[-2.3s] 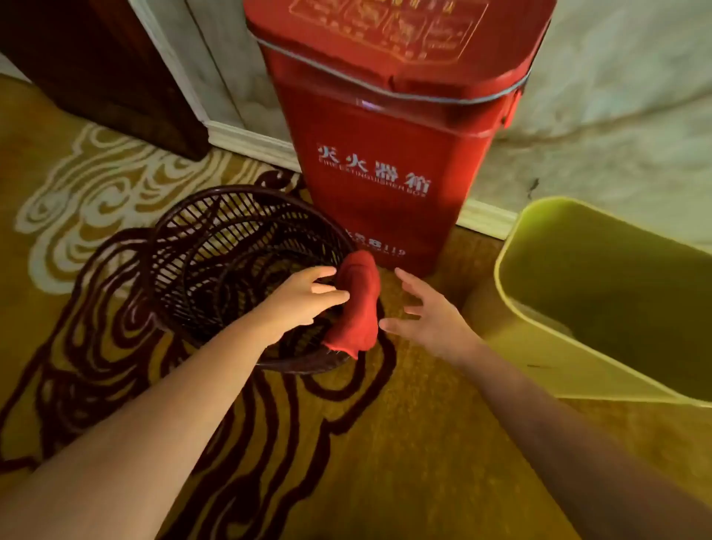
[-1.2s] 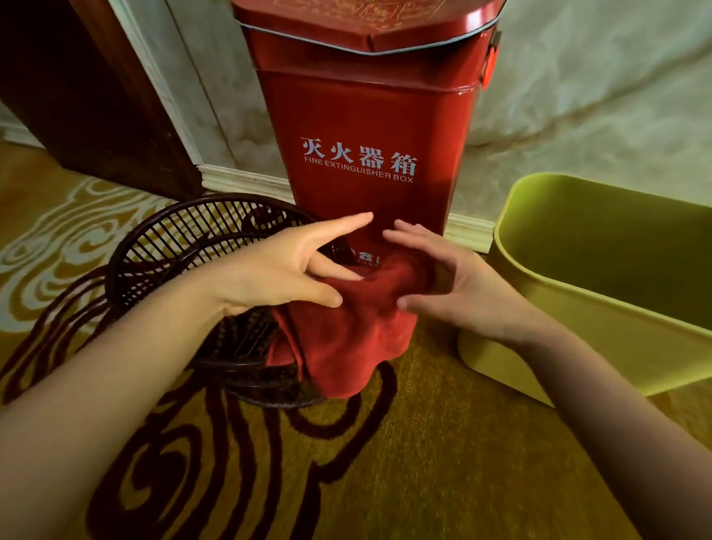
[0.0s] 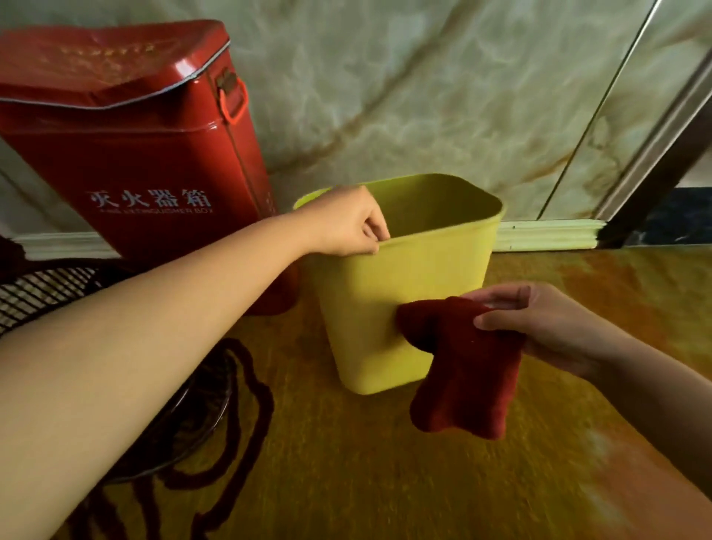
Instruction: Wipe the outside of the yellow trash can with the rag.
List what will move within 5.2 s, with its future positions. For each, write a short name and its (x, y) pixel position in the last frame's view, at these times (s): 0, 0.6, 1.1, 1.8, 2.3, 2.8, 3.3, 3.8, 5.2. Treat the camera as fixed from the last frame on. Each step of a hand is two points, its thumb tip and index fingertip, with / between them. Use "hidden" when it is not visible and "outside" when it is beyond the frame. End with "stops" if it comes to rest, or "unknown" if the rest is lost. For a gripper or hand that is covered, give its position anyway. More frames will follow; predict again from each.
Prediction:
red rag: (465, 362) (373, 252) (406, 263) (464, 283) (449, 239) (449, 244) (429, 188) (484, 288) (447, 261)
yellow trash can: (398, 278) (355, 298) (353, 293) (394, 284) (388, 269) (375, 267) (392, 257) (386, 245) (344, 260)
left hand: (374, 248)/(387, 240) (283, 284)/(316, 232) (291, 279)/(320, 220) (382, 240)/(402, 206) (356, 225)/(365, 221) (358, 211)/(379, 181) (391, 192)/(408, 194) (403, 184)/(423, 163) (381, 206)/(391, 179)
right hand: (474, 330)/(455, 310) (365, 267)/(353, 249) (382, 261)/(402, 228) (456, 273)/(467, 254) (427, 225)/(445, 194) (440, 240)/(455, 208) (392, 204)/(414, 159) (472, 276)/(499, 256) (411, 258)/(438, 229)

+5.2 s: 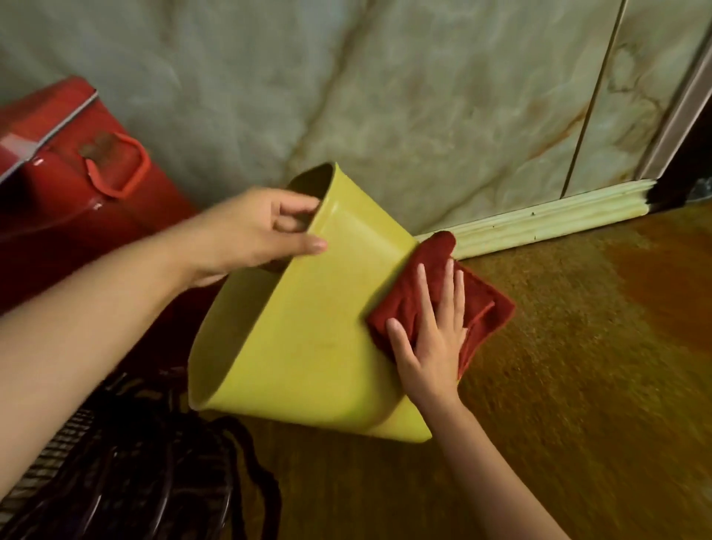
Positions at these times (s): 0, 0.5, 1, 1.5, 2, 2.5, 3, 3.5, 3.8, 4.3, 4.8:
red rag: (439, 306) (353, 266) (405, 273) (455, 327) (443, 323) (462, 320) (444, 257) (471, 342) (462, 246) (495, 281) (455, 333)
yellow trash can: (317, 317) (330, 314) (337, 290) (347, 286) (343, 288) (390, 273) (370, 271) (378, 251) (378, 242) (385, 242) (367, 275)
left hand: (323, 261)/(336, 214) (268, 325)/(290, 249) (325, 281)/(341, 220) (252, 347)/(275, 339) (252, 360)/(263, 348) (369, 253)/(374, 250) (334, 293)/(310, 307) (404, 233)/(407, 228) (412, 238)/(403, 239) (381, 252)/(388, 249) (389, 297)/(388, 290)
right hand: (389, 312)/(420, 263) (301, 301)/(316, 243) (363, 268)/(376, 225) (445, 290)/(452, 268) (439, 283)/(440, 267) (491, 285)/(493, 258) (404, 268)/(468, 212) (471, 314)/(487, 296) (452, 233)/(460, 197) (479, 275)/(515, 239) (403, 348)/(454, 306)

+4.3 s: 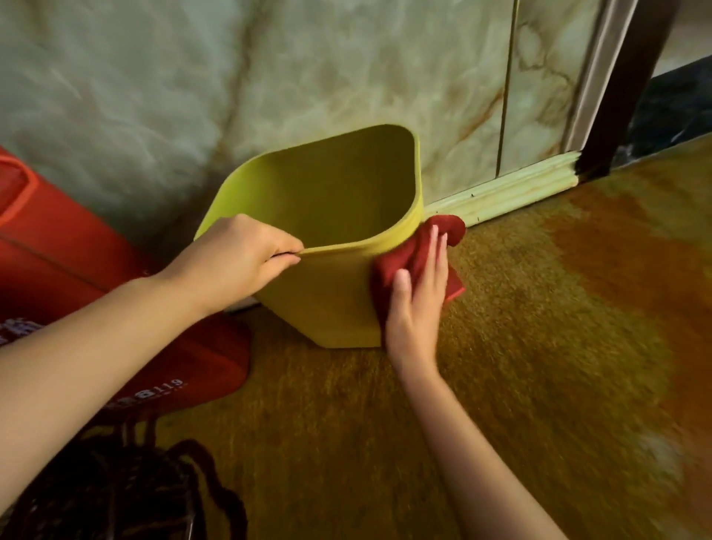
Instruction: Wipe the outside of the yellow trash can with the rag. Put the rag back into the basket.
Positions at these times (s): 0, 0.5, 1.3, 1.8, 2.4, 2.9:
red rag: (417, 267) (387, 324) (337, 478) (194, 539) outside (40, 527)
yellow trash can: (328, 239) (312, 275) (344, 264) stops
left hand: (300, 252)/(309, 247) (307, 297)/(309, 290) (324, 489)/(331, 480) outside/(147, 511) outside outside
right hand: (401, 263)/(432, 223) (340, 347)/(380, 297) (321, 507)/(344, 422) (239, 496)/(206, 466) outside (51, 485)/(25, 476)

